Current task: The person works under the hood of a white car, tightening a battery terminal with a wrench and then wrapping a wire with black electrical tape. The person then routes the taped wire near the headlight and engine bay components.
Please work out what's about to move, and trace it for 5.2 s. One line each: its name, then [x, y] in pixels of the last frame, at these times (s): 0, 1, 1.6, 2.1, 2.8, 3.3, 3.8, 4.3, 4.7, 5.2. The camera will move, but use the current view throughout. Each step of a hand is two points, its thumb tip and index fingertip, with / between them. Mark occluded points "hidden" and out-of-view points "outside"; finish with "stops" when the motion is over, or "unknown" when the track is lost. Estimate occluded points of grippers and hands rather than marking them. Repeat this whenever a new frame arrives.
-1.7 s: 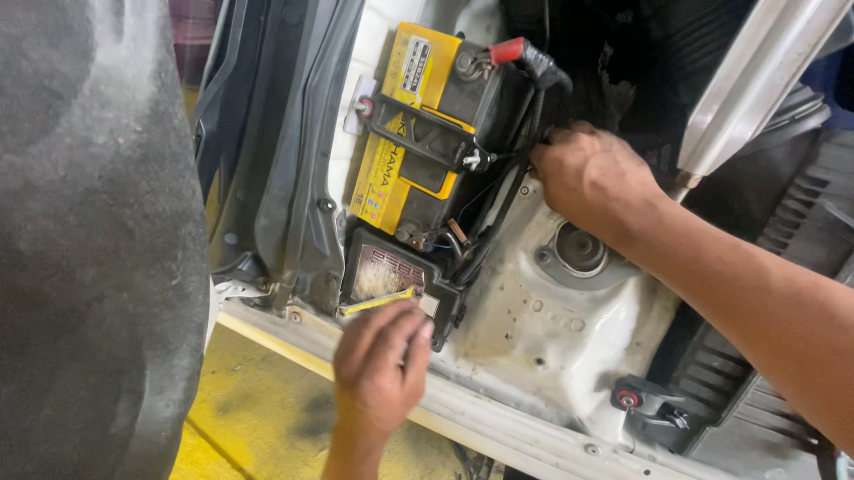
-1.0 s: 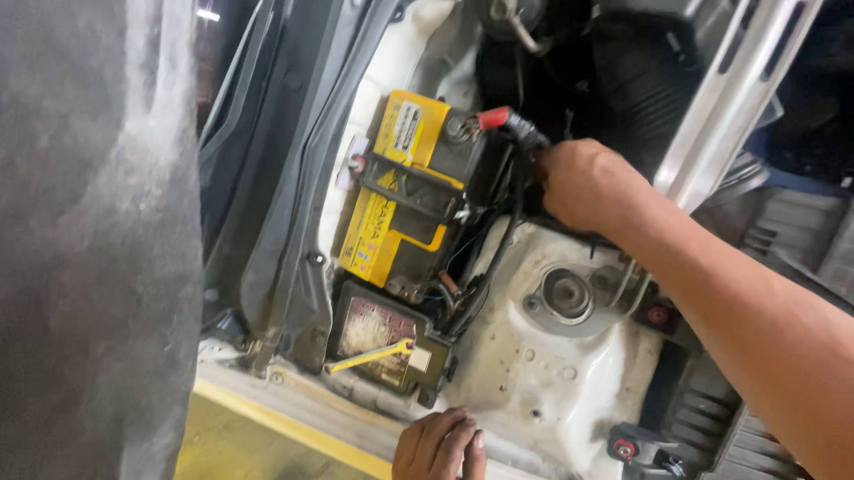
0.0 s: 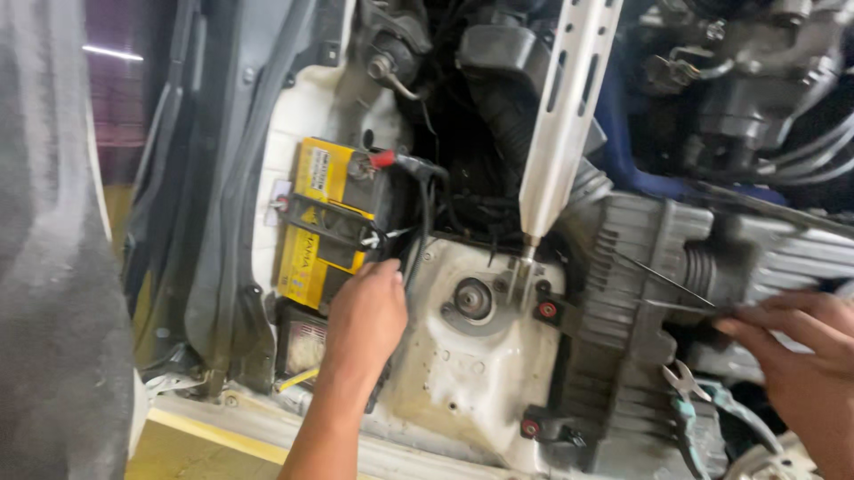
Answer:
single black zip tie: [670, 283] [593, 292] [543, 303] [455, 274] hidden hidden hidden hidden hidden hidden
left hand: [396, 272]/[394, 262] [405, 265]/[399, 256] [406, 259]/[398, 248] [406, 263]/[401, 237] [414, 249]/[407, 242] [405, 247]/[412, 243] [410, 258]/[402, 255] [402, 266]/[396, 249] [400, 262]/[394, 242] [414, 260]/[400, 257]
right hand: [745, 338]/[728, 324] [638, 318]/[648, 305] [601, 331]/[599, 313] [493, 301]/[490, 289] [435, 262]/[443, 264] [415, 229]/[421, 223] [457, 221]/[460, 210] [466, 268]/[465, 263] [442, 258]/[454, 259] [438, 270]/[443, 271]

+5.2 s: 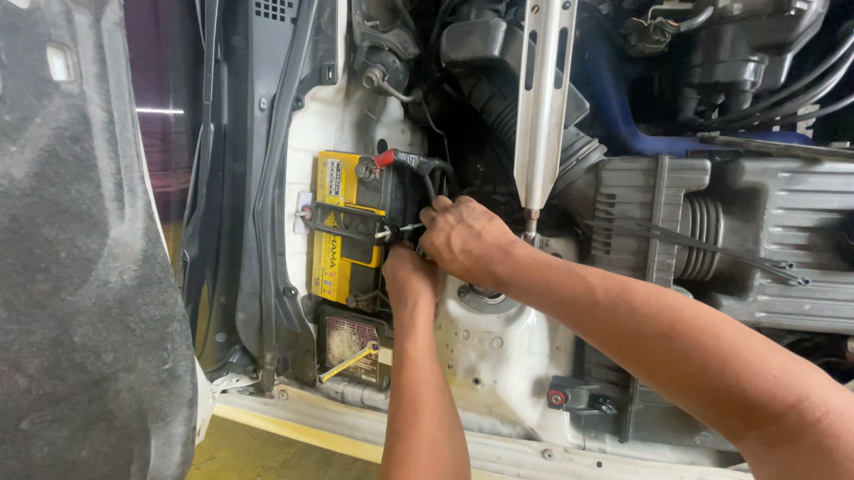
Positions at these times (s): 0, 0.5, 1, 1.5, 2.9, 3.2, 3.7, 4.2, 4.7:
left hand: [430, 250]/[417, 250] [436, 252]/[421, 258] [427, 256]/[426, 259] [420, 236]/[416, 234] [417, 250]/[414, 242] [418, 250]/[415, 238] [419, 249]/[415, 239] [419, 248]/[417, 241] [419, 244]/[415, 232]
right hand: [443, 251]/[449, 252] [441, 248]/[449, 249] [441, 249]/[436, 246] [433, 242]/[435, 241] [427, 243]/[424, 230] [425, 248]/[420, 234] [427, 246]/[423, 232] [425, 244]/[420, 233] [435, 242]/[433, 232]

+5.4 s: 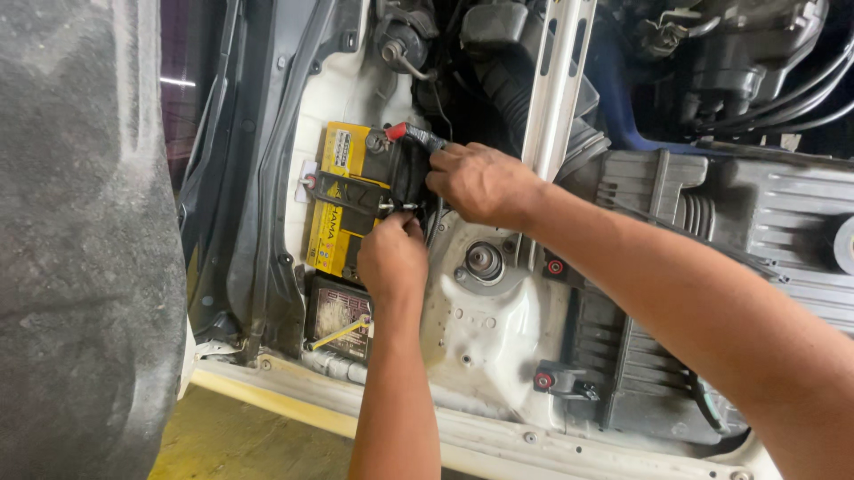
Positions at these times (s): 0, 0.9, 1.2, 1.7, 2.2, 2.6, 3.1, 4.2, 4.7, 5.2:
teal-handled cutting pliers: [705, 397] [705, 397] [705, 397] [705, 397] [705, 397] [705, 397] [705, 397] [406, 322] [401, 278] [405, 275]
left hand: [413, 221]/[409, 217] [410, 228]/[403, 237] [416, 223]/[418, 230] [427, 227]/[420, 229] [415, 237]/[413, 243] [417, 239]/[412, 240] [410, 242]/[404, 244] [406, 220]/[388, 228] [400, 211]/[382, 221] [402, 205]/[387, 217]
right hand: [448, 194]/[443, 188] [425, 197]/[428, 194] [427, 208]/[427, 199] [427, 206]/[427, 198] [429, 207]/[412, 197] [429, 221]/[426, 217] [651, 240]/[665, 196] [412, 292]/[405, 316] [413, 269]/[406, 289] [413, 271]/[402, 291]

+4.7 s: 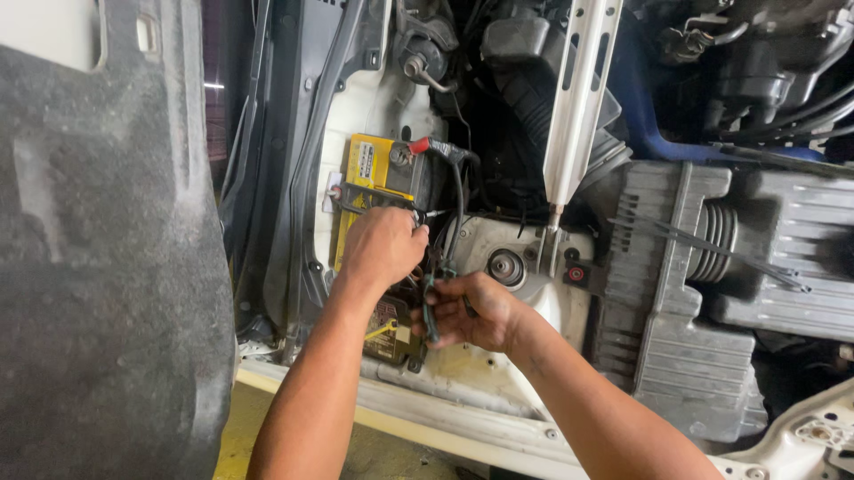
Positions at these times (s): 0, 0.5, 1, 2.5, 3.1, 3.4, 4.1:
small yellow wrench: [378, 332] [378, 332] [378, 332] [375, 333] [720, 317] hidden hidden
teal-handled cutting pliers: [431, 293] [433, 288] [431, 277] outside outside outside outside
bunch of black zip ties: [710, 248] [710, 248] [710, 248] [710, 248] [710, 248] [789, 283] hidden
left hand: [427, 227]/[410, 236] [429, 221]/[414, 232] [427, 224]/[413, 232] [369, 341]/[363, 328] [706, 342]/[690, 321] [728, 268]/[725, 266] outside
right hand: [440, 279]/[433, 299] [439, 281]/[429, 300] [435, 260]/[417, 281] outside outside outside outside

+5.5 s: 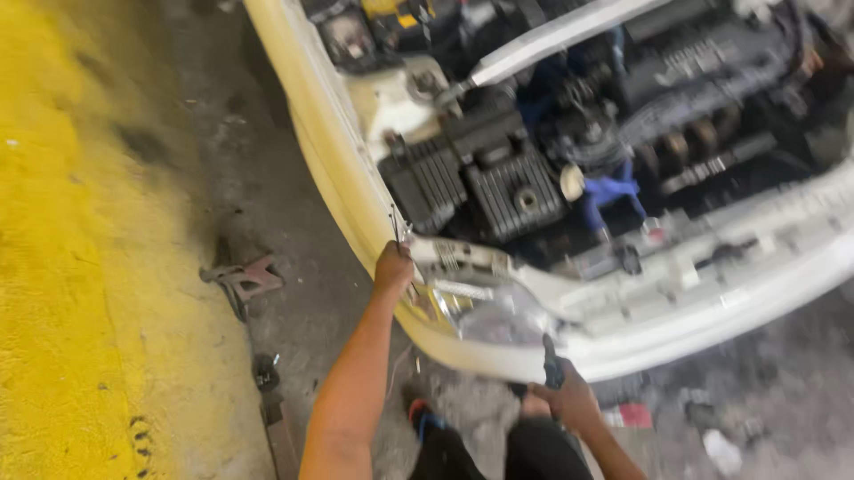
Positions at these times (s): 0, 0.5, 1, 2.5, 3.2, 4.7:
small yellow wrench: [404, 235] [351, 179] hidden hidden hidden hidden
teal-handled cutting pliers: [552, 367] [468, 164] [384, 344] hidden hidden hidden
roll of black electrical tape: [526, 199] [526, 199] [526, 199] [520, 391] outside outside
bunch of black zip ties: [395, 227] [344, 180] hidden hidden hidden hidden
left hand: [404, 250]/[403, 253] [364, 200]/[370, 207] [384, 361]/[389, 354] [500, 378]/[499, 374] outside outside
right hand: [529, 384]/[550, 361] [470, 185]/[470, 156] [400, 347]/[379, 314] [526, 417]/[504, 348] outside outside

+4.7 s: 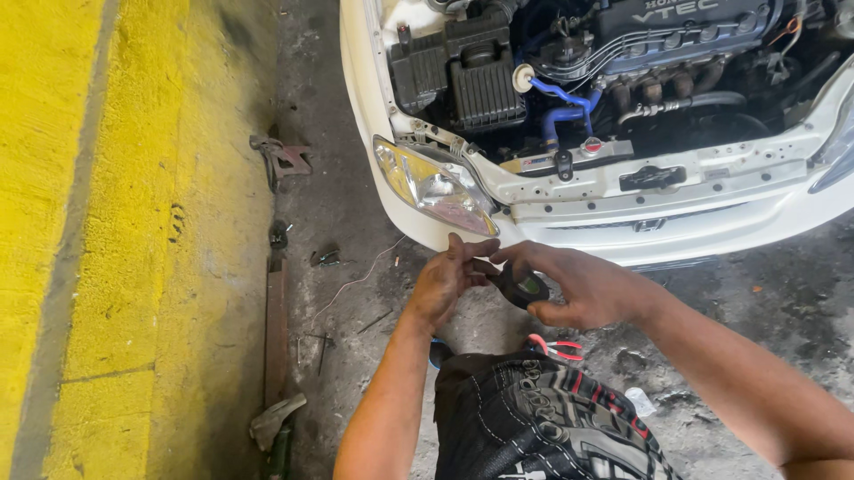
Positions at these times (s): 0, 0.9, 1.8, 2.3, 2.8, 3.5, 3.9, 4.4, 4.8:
roll of black electrical tape: [524, 284] [523, 271] [529, 273] [510, 251] [502, 252] [498, 254] [494, 255] [493, 258] [513, 239]
left hand: [450, 238]/[494, 248] [495, 271]/[496, 266] [505, 283]/[497, 275] [477, 287]/[455, 283] [453, 270]/[450, 250] [469, 272]/[455, 266] [464, 271]/[469, 261] [467, 274]/[470, 259] [418, 270]/[416, 263]
right hand: [535, 311]/[514, 278] [531, 295]/[500, 255] [539, 298]/[507, 256] [506, 275]/[512, 245] [493, 270]/[504, 246] [491, 274]/[500, 248] [486, 276]/[502, 260] [485, 282]/[495, 262] [504, 272]/[516, 250]

